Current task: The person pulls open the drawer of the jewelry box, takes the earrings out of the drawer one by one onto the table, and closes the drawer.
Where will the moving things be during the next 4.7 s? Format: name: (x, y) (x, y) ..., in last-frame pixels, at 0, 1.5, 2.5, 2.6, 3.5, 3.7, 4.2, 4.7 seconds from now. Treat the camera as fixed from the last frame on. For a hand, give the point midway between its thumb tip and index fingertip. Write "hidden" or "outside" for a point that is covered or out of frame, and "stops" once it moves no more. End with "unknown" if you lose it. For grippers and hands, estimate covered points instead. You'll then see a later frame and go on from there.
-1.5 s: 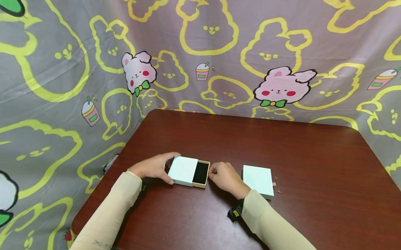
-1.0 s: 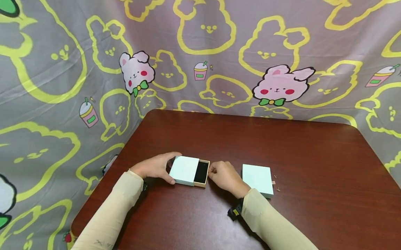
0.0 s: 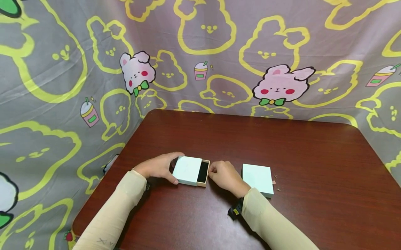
pale mint sliding jewelry box: (187, 170) (192, 171) (194, 170) (195, 171) (196, 170) stops
left hand: (181, 169) (185, 169) (188, 169) (188, 169) (190, 169) stops

